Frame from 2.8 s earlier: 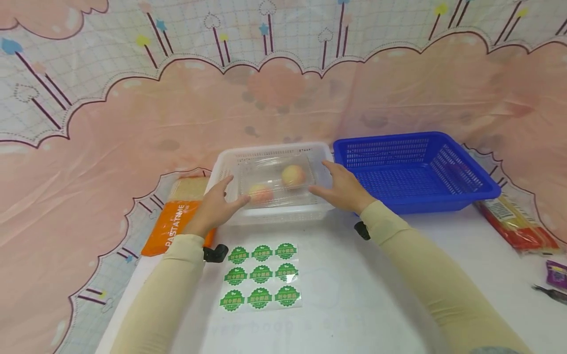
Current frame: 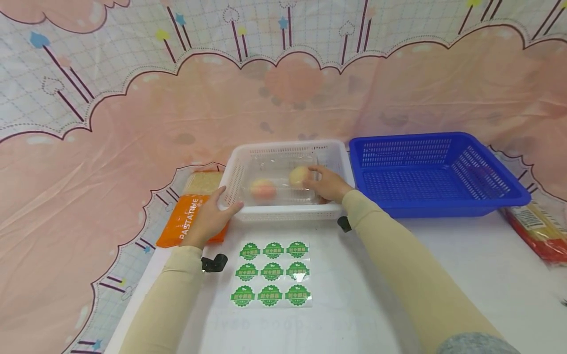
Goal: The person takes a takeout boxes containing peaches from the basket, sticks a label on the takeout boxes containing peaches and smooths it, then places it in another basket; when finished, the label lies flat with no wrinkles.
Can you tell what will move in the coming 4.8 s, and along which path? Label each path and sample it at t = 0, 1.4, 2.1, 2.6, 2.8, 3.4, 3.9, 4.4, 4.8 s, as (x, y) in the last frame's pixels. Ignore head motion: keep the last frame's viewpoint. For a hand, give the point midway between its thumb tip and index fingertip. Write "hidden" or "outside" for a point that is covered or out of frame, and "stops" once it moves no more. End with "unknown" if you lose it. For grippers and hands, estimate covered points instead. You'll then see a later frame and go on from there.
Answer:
clear plastic takeout box with two peaches: (283, 178) (300, 163) (342, 181) (371, 208) (380, 218) (391, 248) (390, 260) (385, 257) (382, 253)
right hand: (299, 174) (329, 158) (381, 177) (415, 207) (426, 217) (439, 247) (433, 258) (423, 252) (418, 247)

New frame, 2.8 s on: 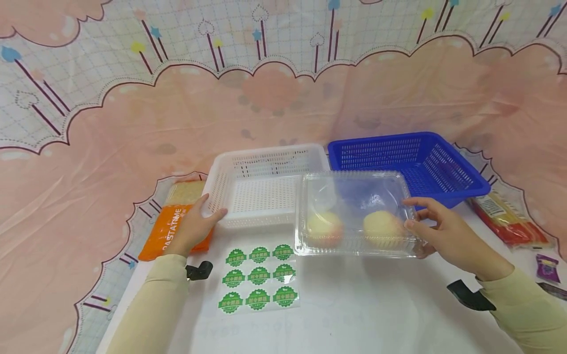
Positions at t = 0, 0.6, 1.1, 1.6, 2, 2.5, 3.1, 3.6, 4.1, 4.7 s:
clear plastic takeout box with two peaches: (355, 213) (367, 242) (368, 254) (363, 251) (360, 247) (360, 246) (364, 246) (371, 245) stops
right hand: (398, 211) (412, 238) (408, 249) (399, 244) (394, 240) (394, 237) (400, 236) (409, 234) (416, 232) (345, 245)

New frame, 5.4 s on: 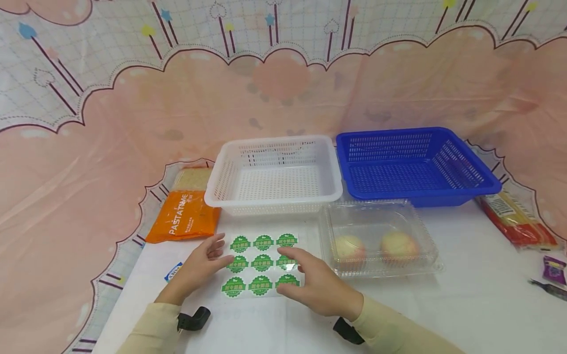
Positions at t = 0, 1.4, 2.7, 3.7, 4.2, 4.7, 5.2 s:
green round label: (240, 244) (235, 242) (241, 237) (247, 237) (256, 232) (286, 227) (320, 222)
left hand: (225, 245) (225, 240) (236, 234) stops

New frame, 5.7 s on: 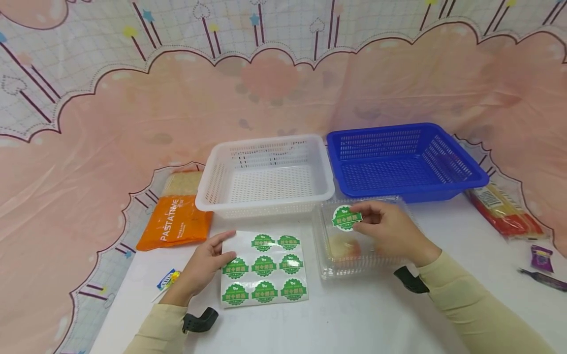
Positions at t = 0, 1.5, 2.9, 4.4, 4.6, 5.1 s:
green round label: (346, 218) (363, 221) stops
left hand: (230, 242) (232, 243) (234, 244) (267, 233) (281, 233) (309, 234)
right hand: (345, 220) (361, 222) (356, 221) (386, 213) (393, 215) (400, 221)

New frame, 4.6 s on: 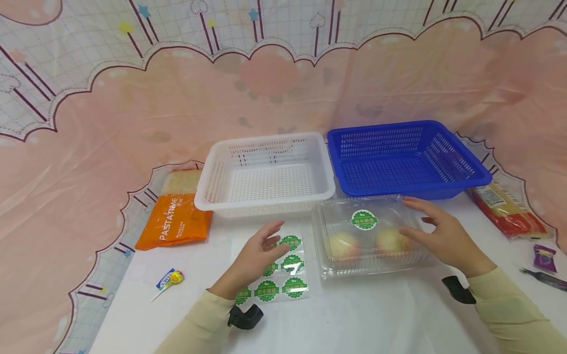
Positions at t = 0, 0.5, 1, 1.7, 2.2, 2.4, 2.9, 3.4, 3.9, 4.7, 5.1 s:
clear plastic takeout box with two peaches: (370, 235) (370, 235) (370, 235) (378, 242) (394, 239) (400, 231) (413, 203) (413, 167) (417, 147) (408, 149) (404, 155)
green round label: (364, 219) (364, 219) (364, 220) (373, 226) (388, 223) (396, 215) (410, 188) (413, 151) (416, 132) (406, 136) (400, 144)
left hand: (281, 233) (309, 233) (319, 233) (325, 240) (338, 237) (343, 229) (356, 203) (359, 184) (351, 184) (351, 191) (353, 189)
right hand: (394, 215) (401, 220) (403, 223) (415, 233) (440, 233) (449, 226) (464, 199) (462, 163) (462, 141) (443, 144) (438, 147)

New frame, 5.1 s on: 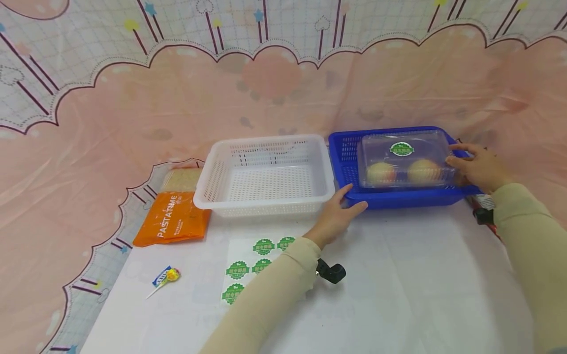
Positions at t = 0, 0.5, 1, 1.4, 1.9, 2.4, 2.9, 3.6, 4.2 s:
left hand: (353, 193) (353, 193) (353, 194) (354, 193) (352, 195) (339, 191) (302, 179) (268, 181) (254, 190)
right hand: (440, 153) (436, 155) (435, 156) (429, 160) (431, 158) (434, 150) (421, 155) (400, 171) (390, 184)

